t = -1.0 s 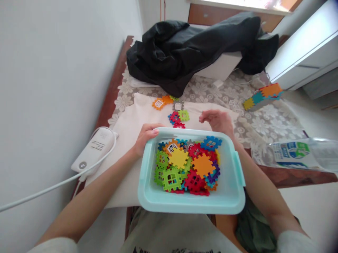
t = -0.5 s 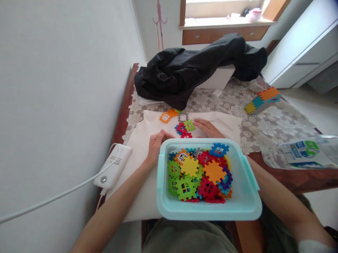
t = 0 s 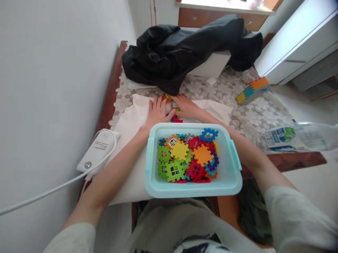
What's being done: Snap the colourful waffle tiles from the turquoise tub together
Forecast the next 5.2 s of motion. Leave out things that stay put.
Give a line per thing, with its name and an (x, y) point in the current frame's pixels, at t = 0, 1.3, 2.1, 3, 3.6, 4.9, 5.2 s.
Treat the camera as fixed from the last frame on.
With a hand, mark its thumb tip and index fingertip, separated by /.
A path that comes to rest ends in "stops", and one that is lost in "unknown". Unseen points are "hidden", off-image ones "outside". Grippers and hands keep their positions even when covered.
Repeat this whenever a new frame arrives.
orange waffle tiles: hidden hidden (169, 116) (167, 118) (171, 142) (165, 146) (165, 146)
green and grey window tiles: (172, 105) hidden hidden hidden hidden (193, 117) (191, 115)
green window tile: (178, 113) hidden (182, 115) (188, 117) (192, 119) stops
red window tile: hidden hidden (175, 114) (177, 117) hidden (183, 117) (183, 117)
left hand: (175, 110)/(169, 100) (176, 108)/(176, 102) (180, 118)/(178, 108) (172, 100)/(170, 113) (192, 101)/(188, 114) (179, 127)/(184, 115) (179, 125)/(182, 115)
right hand: (169, 110)/(166, 95) (175, 125)/(168, 117) (181, 117)/(175, 112) (177, 122)/(173, 116) (179, 122)/(176, 116) (188, 122)/(184, 116) (187, 118)/(185, 112)

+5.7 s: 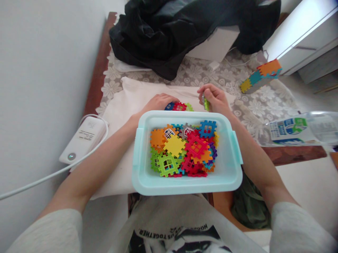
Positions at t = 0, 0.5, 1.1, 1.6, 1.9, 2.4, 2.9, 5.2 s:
green and grey window tiles: (205, 103) (212, 144) (213, 166) stops
green window tile: (189, 108) (189, 108) (188, 108) (195, 106) (186, 108) (181, 107) (180, 107) hidden
left hand: (175, 116)/(179, 104) (176, 116)/(180, 103) (175, 114)/(179, 103) (175, 116)/(177, 107) (174, 117)/(178, 105) (172, 115)/(176, 105) (173, 115)/(176, 104) (181, 110)/(181, 97)
right hand: (205, 89)/(197, 95) (278, 76)/(227, 81) (182, 114)/(178, 100) (188, 110)/(188, 99) (184, 116)/(184, 112) (181, 115)/(176, 108) (181, 115)/(178, 107) unknown

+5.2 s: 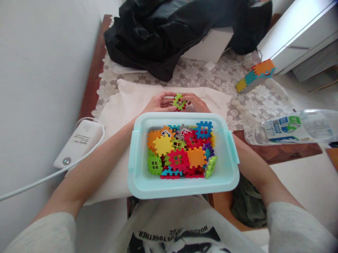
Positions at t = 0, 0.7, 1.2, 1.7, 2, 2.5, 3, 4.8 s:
red window tile: hidden (173, 99) (171, 100) (172, 99) (171, 99) (170, 101) (172, 101) (175, 109)
left hand: (177, 111)/(177, 97) (173, 107)/(171, 96) (169, 105)/(171, 95) (170, 105)/(170, 95) (174, 106)/(170, 96) (176, 107)/(173, 103) (177, 105)/(176, 101) (176, 116)/(174, 112)

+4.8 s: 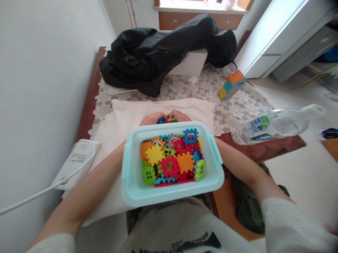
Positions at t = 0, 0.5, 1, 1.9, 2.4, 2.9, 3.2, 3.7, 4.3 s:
green window tile: hidden hidden (172, 119) (176, 117) (176, 117) (175, 119) (176, 119) (177, 115) (175, 118)
red window tile: (166, 121) (167, 120) (167, 121) (164, 118) (165, 117) (165, 118) (165, 118) (169, 113) (168, 115)
left hand: (167, 127)/(166, 123) (166, 127)/(168, 121) (166, 128)/(166, 122) (165, 120)/(163, 119) (166, 119)/(163, 120) (166, 120)/(161, 121) (166, 121)/(162, 122) (167, 122)/(164, 108) (167, 123)/(166, 111)

